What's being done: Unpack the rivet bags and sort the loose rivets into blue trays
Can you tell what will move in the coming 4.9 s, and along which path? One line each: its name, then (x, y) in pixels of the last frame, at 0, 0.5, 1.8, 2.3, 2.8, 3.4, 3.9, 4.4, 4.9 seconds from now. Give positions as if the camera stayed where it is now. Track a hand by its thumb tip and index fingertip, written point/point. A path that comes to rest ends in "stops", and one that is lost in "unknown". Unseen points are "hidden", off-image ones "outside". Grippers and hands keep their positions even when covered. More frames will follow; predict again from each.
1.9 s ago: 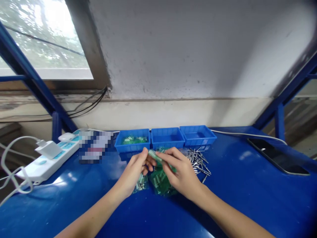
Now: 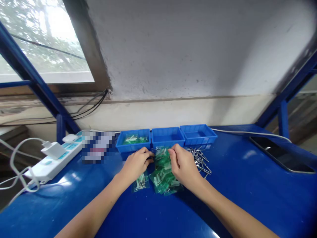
small clear plastic bag: hidden hidden hidden (145, 149) (159, 155) (158, 153) (141, 138) hidden hidden
green rivet bag: (162, 157) (160, 158) (158, 158) (154, 159) (154, 159) (154, 159) (154, 159) (156, 159) (156, 152)
left hand: (150, 159)/(155, 157) (149, 158)/(152, 155) (146, 159)/(153, 158) (141, 145)/(141, 147) (155, 155)/(159, 161) (156, 162)/(159, 161) (136, 136)/(136, 136) (150, 155)/(153, 155) (154, 155)/(158, 159)
right hand: (171, 150)/(172, 159) (161, 156)/(169, 166) (157, 163)/(157, 166) (159, 159)/(160, 166) (166, 155)/(163, 156) (163, 154)/(160, 159) (167, 157)/(158, 151) (162, 157)/(159, 158) (166, 154)/(162, 151)

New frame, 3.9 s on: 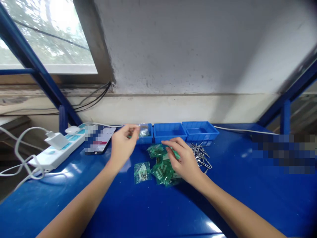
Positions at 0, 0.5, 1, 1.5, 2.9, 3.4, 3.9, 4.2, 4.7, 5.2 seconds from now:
green rivet bag: (156, 151) (158, 152) (159, 145) (163, 150) (138, 133) (138, 133) hidden hidden hidden hidden
green rivet bag: hidden hidden hidden hidden hidden (157, 151) (152, 142) (164, 149) (158, 147) (161, 145)
left hand: (139, 129)/(139, 129) (152, 148)/(155, 148) (157, 147)/(160, 152) (158, 152)/(160, 154) (156, 160)/(159, 155) (152, 155)/(151, 147) (147, 146)/(148, 143) (155, 156)/(167, 150) (155, 144)/(155, 147) (161, 153)/(162, 154)
right hand: (170, 149)/(161, 143) (165, 149)/(162, 151) (169, 147)/(165, 144) (167, 144)/(165, 152) (168, 147)/(164, 148) (165, 150)/(162, 151) (162, 153)/(160, 153) (167, 142)/(168, 157) (170, 154)/(156, 149) (168, 147)/(163, 145)

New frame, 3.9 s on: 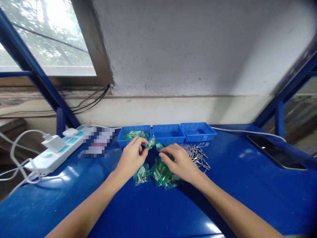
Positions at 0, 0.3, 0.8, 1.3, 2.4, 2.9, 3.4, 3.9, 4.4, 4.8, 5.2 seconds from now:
green rivet bag: (152, 143) (163, 151) (157, 149) (160, 147) (136, 135) (136, 135) hidden hidden hidden hidden hidden
green rivet bag: hidden hidden hidden hidden (165, 156) (165, 143) (161, 149) (158, 153) (136, 132) stops
green rivet bag: hidden hidden hidden hidden hidden hidden hidden hidden (171, 154) (170, 153) (164, 148)
left hand: (146, 147)/(148, 145) (154, 157)/(166, 152) (154, 146)/(154, 149) (160, 155)/(161, 156) (151, 152)/(153, 153) (158, 154)/(160, 154) (155, 152)/(157, 149) (152, 144)/(153, 153) (160, 156)/(160, 147) (161, 155)/(161, 148) (155, 148)/(161, 145)
right hand: (161, 154)/(159, 155) (166, 144)/(167, 159) (169, 156)/(155, 151) (167, 149)/(162, 147) (174, 153)/(165, 151) (169, 144)/(170, 150) (166, 148)/(163, 156) (166, 153)/(156, 149) (175, 141)/(175, 144) (170, 143)/(171, 151) (168, 143)/(168, 152)

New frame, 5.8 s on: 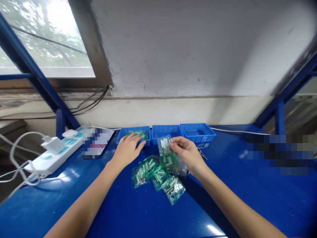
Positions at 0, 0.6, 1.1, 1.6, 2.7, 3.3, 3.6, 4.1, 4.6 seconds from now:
green rivet bag: (164, 144) (156, 156) (162, 152) (163, 152) (162, 147) (149, 141) (137, 136) stops
left hand: (145, 141)/(143, 138) (156, 146)/(159, 151) (156, 155)/(159, 152) (156, 157)/(163, 156) (154, 153)/(160, 153) (148, 140)/(147, 140) (137, 139)/(136, 132) (149, 159)/(147, 156) (158, 153)/(157, 160)
right hand: (171, 143)/(172, 143) (166, 156)/(160, 157) (164, 146)/(163, 154) (164, 151)/(169, 156) (166, 151)/(164, 153) (171, 152)/(161, 151) (184, 138)/(179, 139) (178, 148)/(171, 151) (172, 150)/(166, 145)

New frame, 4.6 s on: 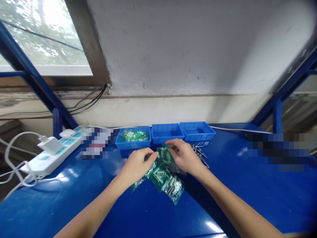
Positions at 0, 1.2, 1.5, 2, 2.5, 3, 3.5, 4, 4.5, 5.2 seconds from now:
green rivet bag: (165, 156) (157, 150) (162, 153) (159, 156) (161, 147) (128, 127) (134, 134) (134, 134) hidden hidden
green rivet bag: hidden hidden hidden hidden hidden (168, 150) (164, 149) (158, 153) (159, 152) (160, 145)
left hand: (157, 153)/(155, 159) (154, 150)/(155, 149) (156, 157)/(161, 159) (152, 156)/(154, 155) (156, 151)/(157, 154) (129, 134)/(130, 131) (160, 159)/(161, 155) (153, 148)/(154, 149) (161, 161)/(164, 163) (158, 160)/(165, 152)
right hand: (171, 149)/(165, 144) (165, 151)/(159, 150) (164, 151)/(162, 156) (160, 161)/(160, 153) (168, 149)/(168, 149) (176, 144)/(171, 142) (171, 151)/(167, 148) (170, 152)/(162, 154) (164, 150)/(163, 161) (166, 147)/(164, 153)

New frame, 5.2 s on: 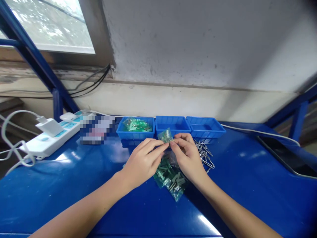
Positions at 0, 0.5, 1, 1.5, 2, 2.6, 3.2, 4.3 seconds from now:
green rivet bag: (166, 138) (141, 125) (139, 124) stops
clear rivet bag: hidden hidden (173, 143) (174, 143) (173, 140) (167, 145) (163, 145) (166, 126)
clear rivet bag: hidden hidden (176, 158) (176, 158) (176, 158) hidden hidden (165, 143)
left hand: (163, 154)/(171, 146) (143, 129)/(143, 125) (146, 134)/(144, 130) (145, 135)/(145, 130) (156, 137)/(159, 142) (160, 146)/(162, 146) (159, 143)/(159, 147) (157, 149)/(163, 155)
right hand: (173, 141)/(169, 146) (174, 143)/(167, 133) (184, 148)/(182, 142) (184, 140)/(182, 143) (180, 137)/(179, 141) (171, 141)/(169, 152) (173, 148)/(163, 143) (168, 141)/(167, 143)

